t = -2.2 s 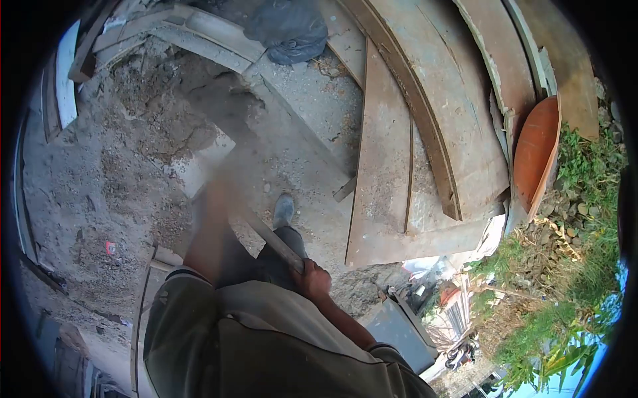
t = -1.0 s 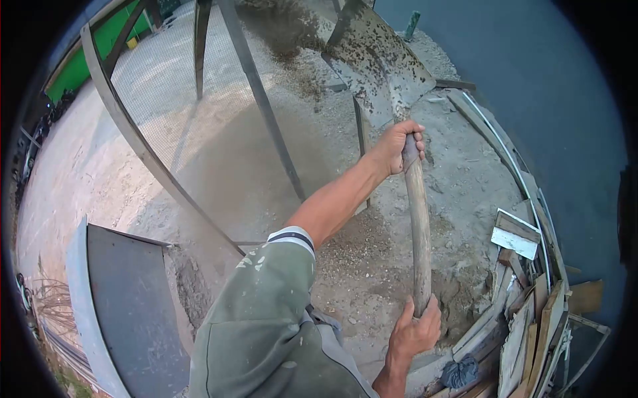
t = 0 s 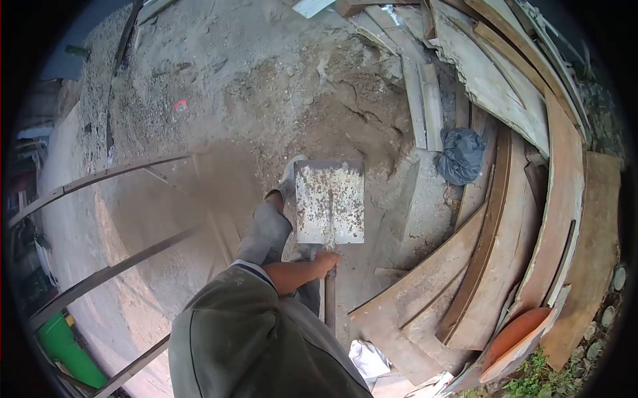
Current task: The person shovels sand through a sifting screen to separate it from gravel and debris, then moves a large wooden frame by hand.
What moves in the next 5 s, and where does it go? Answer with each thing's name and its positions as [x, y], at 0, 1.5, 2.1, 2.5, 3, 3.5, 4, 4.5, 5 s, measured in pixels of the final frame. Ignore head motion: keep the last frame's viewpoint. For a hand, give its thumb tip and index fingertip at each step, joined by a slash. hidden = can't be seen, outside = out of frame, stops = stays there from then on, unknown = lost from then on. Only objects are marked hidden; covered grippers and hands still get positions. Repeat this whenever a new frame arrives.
square metal shovel with wooden handle: [330, 249] [342, 265] [88, 325] [121, 286] [289, 219] [325, 237] [351, 144] [330, 235] [238, 280]
left hand: [334, 258]/[331, 260] [358, 270]/[355, 275] [84, 320]/[86, 320] [124, 283]/[127, 285] [307, 226]/[304, 229] [332, 245]/[328, 245] [354, 157]/[352, 157] [343, 245]/[341, 246] [252, 271]/[252, 274]
right hand: [356, 350]/[369, 356] [375, 373]/[391, 371] [197, 365]/[190, 362] [248, 352]/[250, 347] [320, 338]/[337, 339] [288, 322]/[298, 335] [308, 213]/[317, 228] [326, 358]/[342, 361] [326, 365]/[334, 363]

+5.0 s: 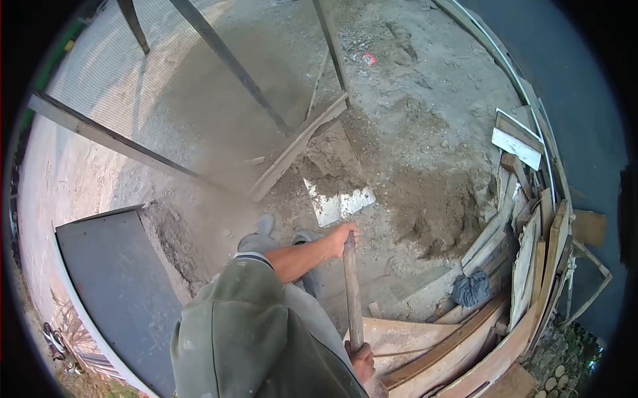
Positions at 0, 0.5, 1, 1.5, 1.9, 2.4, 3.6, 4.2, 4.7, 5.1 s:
square metal shovel with wooden handle: [346, 223] [168, 1] [337, 198] [371, 256] [372, 244] [426, 212] [241, 85] [284, 141] [364, 232] [399, 237]
left hand: [357, 229]/[355, 230] outside/[191, 2] [349, 207]/[344, 211] [365, 269]/[363, 268] [370, 254]/[369, 252] [419, 220]/[418, 219] [265, 90]/[264, 96] [300, 152]/[297, 155] [375, 243]/[372, 245] [396, 248]/[392, 249]
right hand: [347, 346]/[362, 348] [265, 248]/[293, 237] [315, 315]/[330, 319] [337, 351]/[340, 362] [333, 289]/[327, 306] [400, 229]/[392, 241] [313, 291]/[335, 285] [319, 305]/[339, 300] [340, 342]/[351, 339] [347, 324]/[349, 328]

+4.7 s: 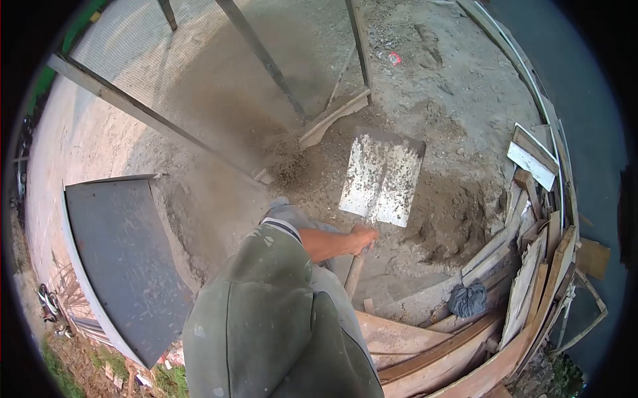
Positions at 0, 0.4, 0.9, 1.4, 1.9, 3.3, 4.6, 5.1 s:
square metal shovel with wooden handle: [368, 224] [403, 235] [397, 247] [426, 229] [368, 270] [351, 150] [415, 142] [422, 195]
left hand: [378, 237]/[374, 238] [398, 246]/[394, 246] [391, 255]/[389, 253] [417, 234]/[415, 233] [368, 284]/[366, 284] [368, 162]/[365, 164] [410, 150]/[408, 150] [423, 206]/[420, 207]
right hand: [329, 331]/[341, 330] [338, 314]/[340, 318] [367, 263]/[358, 278] [388, 239]/[379, 250] [301, 331]/[304, 340] [342, 283]/[359, 286] [391, 167]/[390, 180] [372, 261]/[375, 274]

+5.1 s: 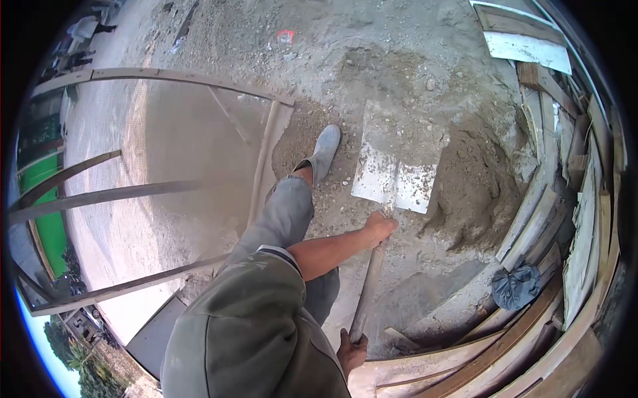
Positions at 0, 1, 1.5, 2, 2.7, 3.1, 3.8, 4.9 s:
square metal shovel with wooden handle: [388, 212] hidden [345, 272] [357, 254] [342, 114] [343, 111] stops
right hand: [342, 333]/[357, 336] [297, 385]/[310, 396] [356, 365]/[370, 361] [335, 357]/[346, 361] [328, 183]/[339, 194] [328, 181]/[338, 193] [330, 180]/[343, 190] [330, 184]/[344, 193]

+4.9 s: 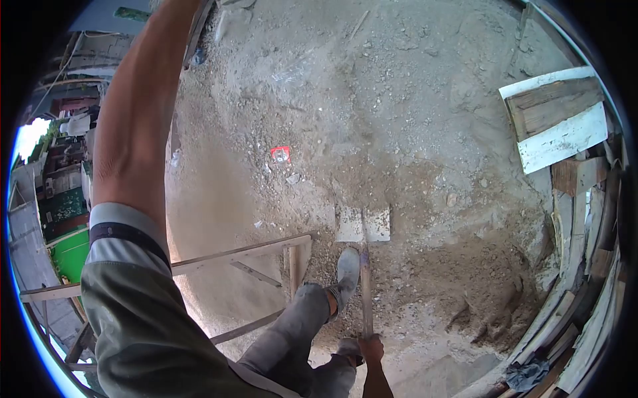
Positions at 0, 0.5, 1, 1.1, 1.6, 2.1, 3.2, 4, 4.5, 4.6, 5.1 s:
square metal shovel with wooden handle: [365, 251] [363, 251] [382, 303] [396, 332] outside outside [396, 318] [417, 360] [360, 395] outside outside
left hand: outside [372, 259]/[366, 261] [393, 318]/[390, 318] [407, 346]/[402, 348] outside outside [404, 329]/[402, 329] [423, 371]/[419, 372] outside outside outside
right hand: [357, 340]/[371, 340] [356, 334]/[367, 336] [370, 383]/[380, 383] outside outside outside [356, 394]/[363, 397] outside outside outside outside

